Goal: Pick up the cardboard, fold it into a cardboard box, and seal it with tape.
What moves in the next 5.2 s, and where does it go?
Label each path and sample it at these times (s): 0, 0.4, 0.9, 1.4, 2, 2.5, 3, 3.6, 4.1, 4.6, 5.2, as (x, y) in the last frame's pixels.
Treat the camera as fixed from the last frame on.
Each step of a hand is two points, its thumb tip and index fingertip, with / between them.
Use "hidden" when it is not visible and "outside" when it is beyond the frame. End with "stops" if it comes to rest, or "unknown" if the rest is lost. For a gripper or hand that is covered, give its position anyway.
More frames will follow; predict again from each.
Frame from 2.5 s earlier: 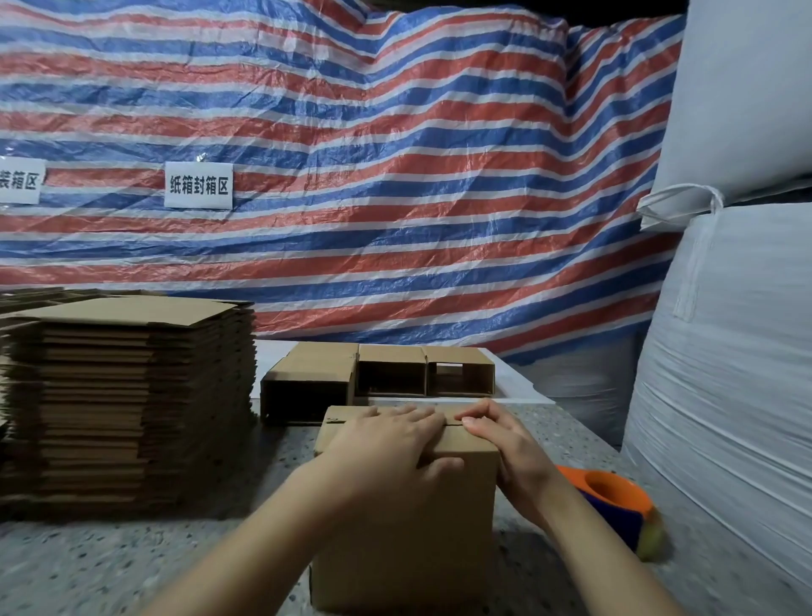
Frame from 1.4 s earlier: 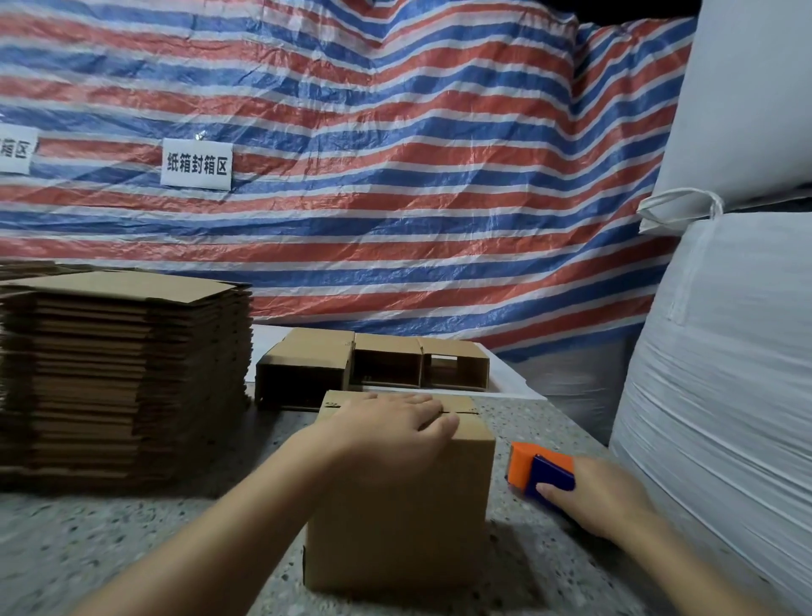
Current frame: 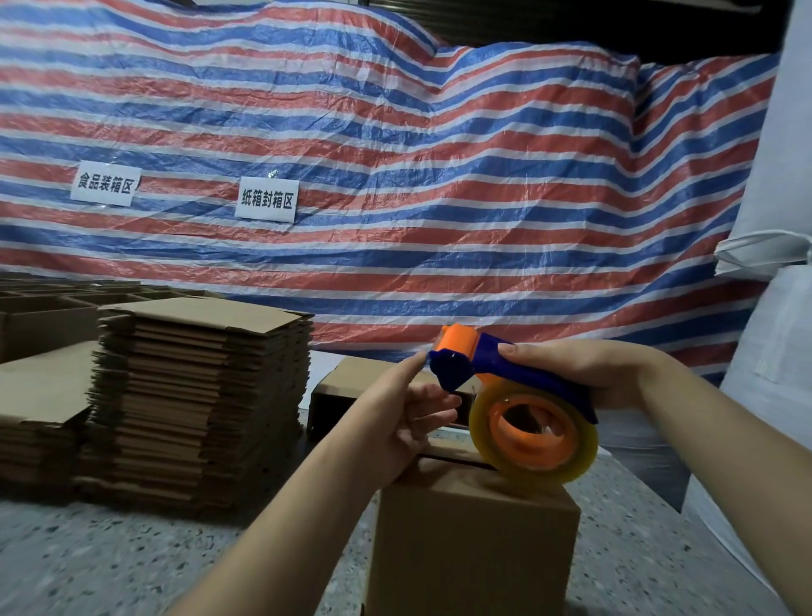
brown cardboard box: (472, 533) (472, 533) (472, 533) (472, 533) (472, 533) (472, 533) (473, 544) (474, 543) (479, 544) (487, 547) (480, 553)
orange and blue tape dispenser: (518, 404) (516, 405) (564, 418) (532, 423) (525, 427) (522, 426) (521, 425) (523, 426) (630, 452) (635, 467) (694, 503)
left hand: (431, 358)/(448, 398) (435, 387)/(446, 396) (404, 392)/(411, 397) (373, 427)/(378, 451) (370, 430)/(374, 460) (382, 447)/(377, 494) (391, 436)/(362, 405) (429, 461)/(419, 420) (425, 463)/(416, 448) (526, 510)/(470, 440) (522, 517)/(499, 449)
right hand: (497, 349)/(489, 377) (494, 350)/(488, 380) (517, 364)/(523, 392) (472, 384)/(499, 399) (461, 391)/(492, 402) (458, 395)/(491, 406) (457, 393)/(488, 407) (459, 397)/(488, 410) (560, 422)/(594, 440) (566, 429)/(590, 448) (615, 459)/(650, 484)

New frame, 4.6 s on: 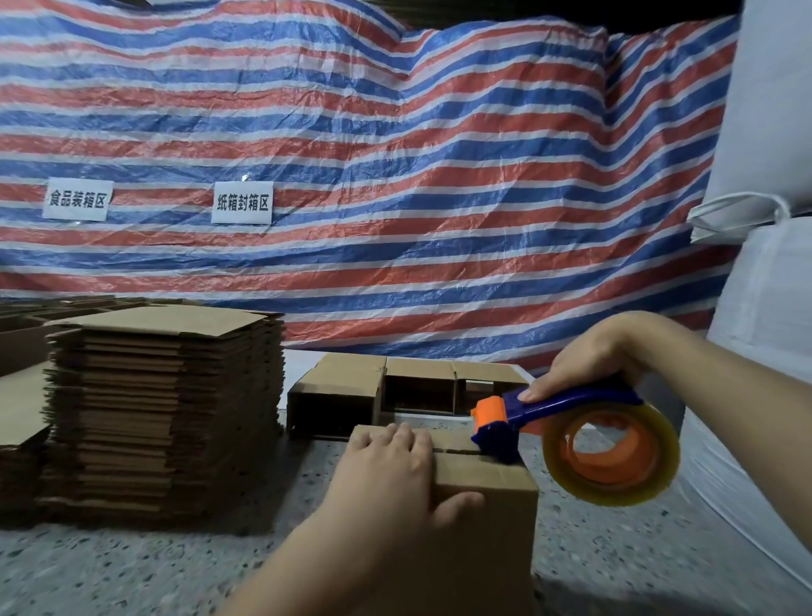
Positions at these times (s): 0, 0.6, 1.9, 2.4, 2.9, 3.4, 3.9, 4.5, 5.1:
brown cardboard box: (444, 531) (441, 538) (454, 551) (455, 569) (456, 554) (448, 541) (446, 542) (433, 547) (424, 501)
orange and blue tape dispenser: (586, 439) (631, 469) (619, 475) (629, 457) (587, 494) (610, 524) (630, 528) stops
left hand: (481, 491)/(432, 426) (478, 498)/(460, 433) (568, 517)/(528, 454) (565, 514)/(532, 458) (566, 512)/(535, 467) (564, 510)/(539, 482) (511, 402)/(505, 378) (322, 410)/(339, 409) (373, 453)/(377, 475)
right hand: (520, 407)/(554, 424) (572, 432)/(613, 454) (561, 474)/(611, 447) (589, 468)/(641, 430) (571, 513)/(593, 490) (572, 512)/(620, 530) (530, 414)/(491, 412) (510, 479)/(516, 439) (477, 442)/(483, 469)

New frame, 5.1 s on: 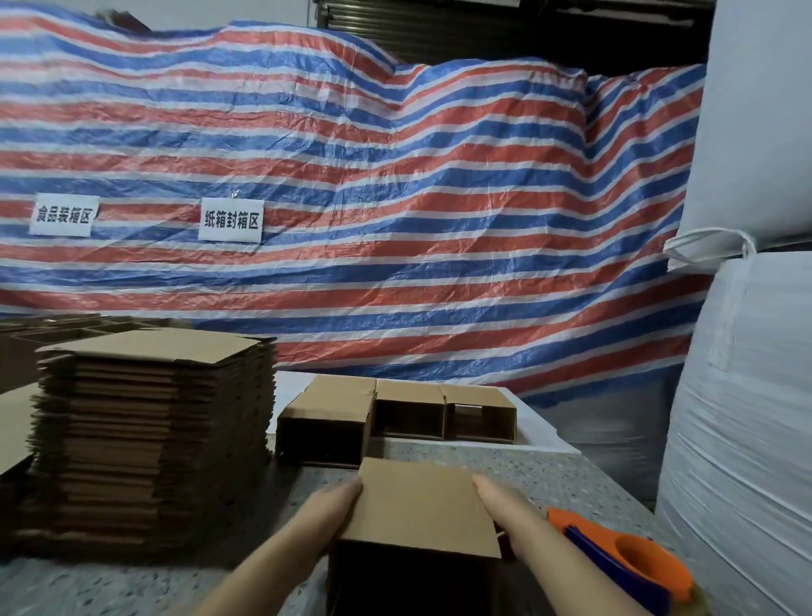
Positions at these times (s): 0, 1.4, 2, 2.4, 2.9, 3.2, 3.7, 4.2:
brown cardboard box: (416, 533) (404, 414) stops
brown cardboard box: (155, 345) (155, 345) (155, 345) (161, 350) (158, 354) (267, 298) (388, 353) (408, 514)
left hand: (364, 482)/(368, 504) (374, 414)/(373, 413) (350, 336)/(320, 381) (247, 354)/(223, 325) (218, 355)/(222, 352) (242, 233)/(260, 235) (306, 238)/(316, 244) (334, 433)/(329, 424)
right hand: (467, 470)/(473, 498) (443, 425)/(446, 430) (432, 393)/(434, 402) (416, 379)/(421, 391) (394, 390)/(400, 407) (421, 286)/(414, 324) (482, 243)/(468, 258) (486, 450)/(485, 442)

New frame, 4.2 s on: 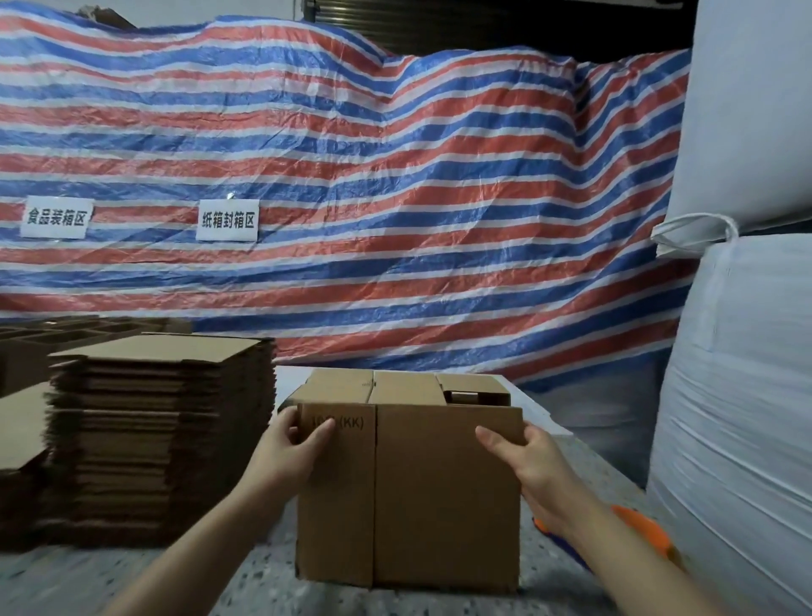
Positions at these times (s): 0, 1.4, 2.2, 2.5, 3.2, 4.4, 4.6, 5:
brown cardboard box: (409, 495) (410, 526) (419, 530) (420, 529) (419, 530) (416, 541) stops
left hand: (336, 419)/(330, 411) (347, 411)/(367, 435) (353, 424)/(376, 445) (356, 431)/(376, 456) (370, 445)/(375, 421) (354, 442)/(372, 447) (353, 448)/(354, 427) (352, 443)/(352, 398)
right hand: (476, 429)/(476, 423) (490, 417)/(450, 434) (500, 434)/(464, 447) (505, 436)/(463, 458) (488, 430)/(454, 458) (469, 449)/(462, 462) (469, 453)/(475, 423) (467, 454)/(475, 398)

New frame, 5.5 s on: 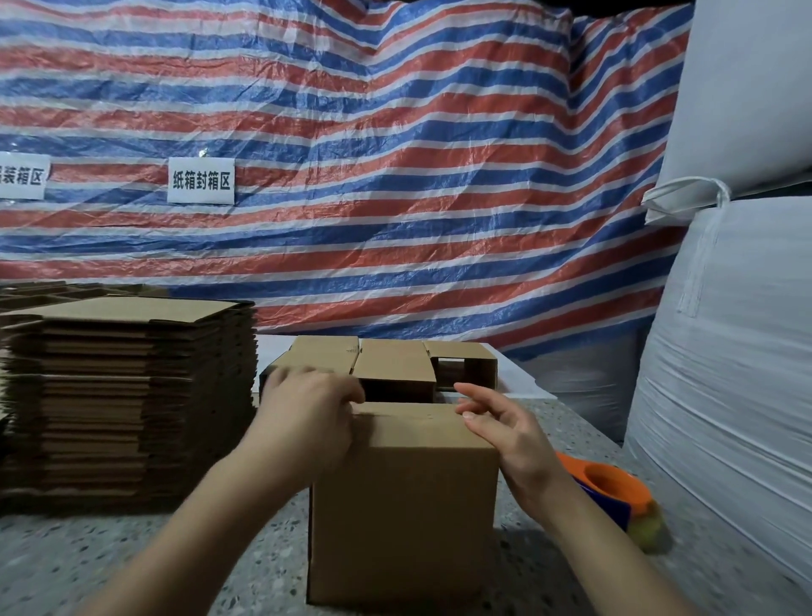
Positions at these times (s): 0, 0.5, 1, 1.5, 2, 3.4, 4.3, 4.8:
orange and blue tape dispenser: (609, 495) (609, 495) (559, 479) (409, 330) hidden (377, 405) (212, 443) (235, 447)
left hand: (357, 390)/(373, 383) (462, 447)/(450, 399) (458, 420)/(447, 395) (367, 332)/(400, 375) (351, 342)/(363, 361) (324, 354)/(308, 343) (310, 406)/(298, 404) (321, 421)/(324, 438)
right hand: (464, 411)/(453, 386) (504, 382)/(501, 398) (543, 487)/(574, 479) (468, 277)/(463, 316) (403, 319)/(420, 342) (426, 334)/(456, 353) (393, 356)/(436, 367) (392, 357)/(423, 364)

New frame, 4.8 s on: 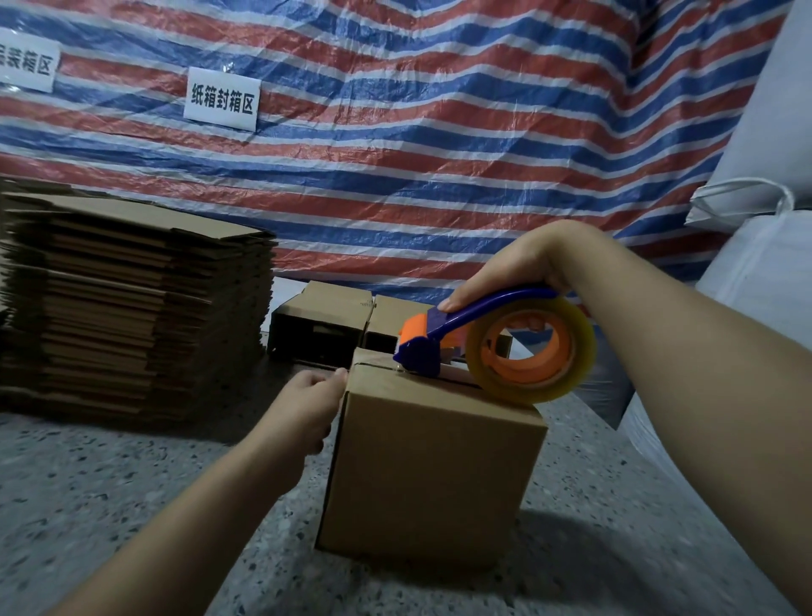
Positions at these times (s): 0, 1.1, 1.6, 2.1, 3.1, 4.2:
orange and blue tape dispenser: (507, 343) (564, 363) (563, 365) (605, 367) (671, 375) (590, 478)
left hand: (347, 367)/(347, 385) (399, 366)/(398, 345) (477, 431)/(457, 348) (483, 432)/(459, 354) (545, 440)/(532, 360) (537, 436)/(535, 369)
right hand: (440, 309)/(463, 324) (506, 337)/(537, 358) (503, 334)/(535, 359) (545, 342)/(575, 363) (612, 339)/(649, 372) (556, 452)/(601, 477)

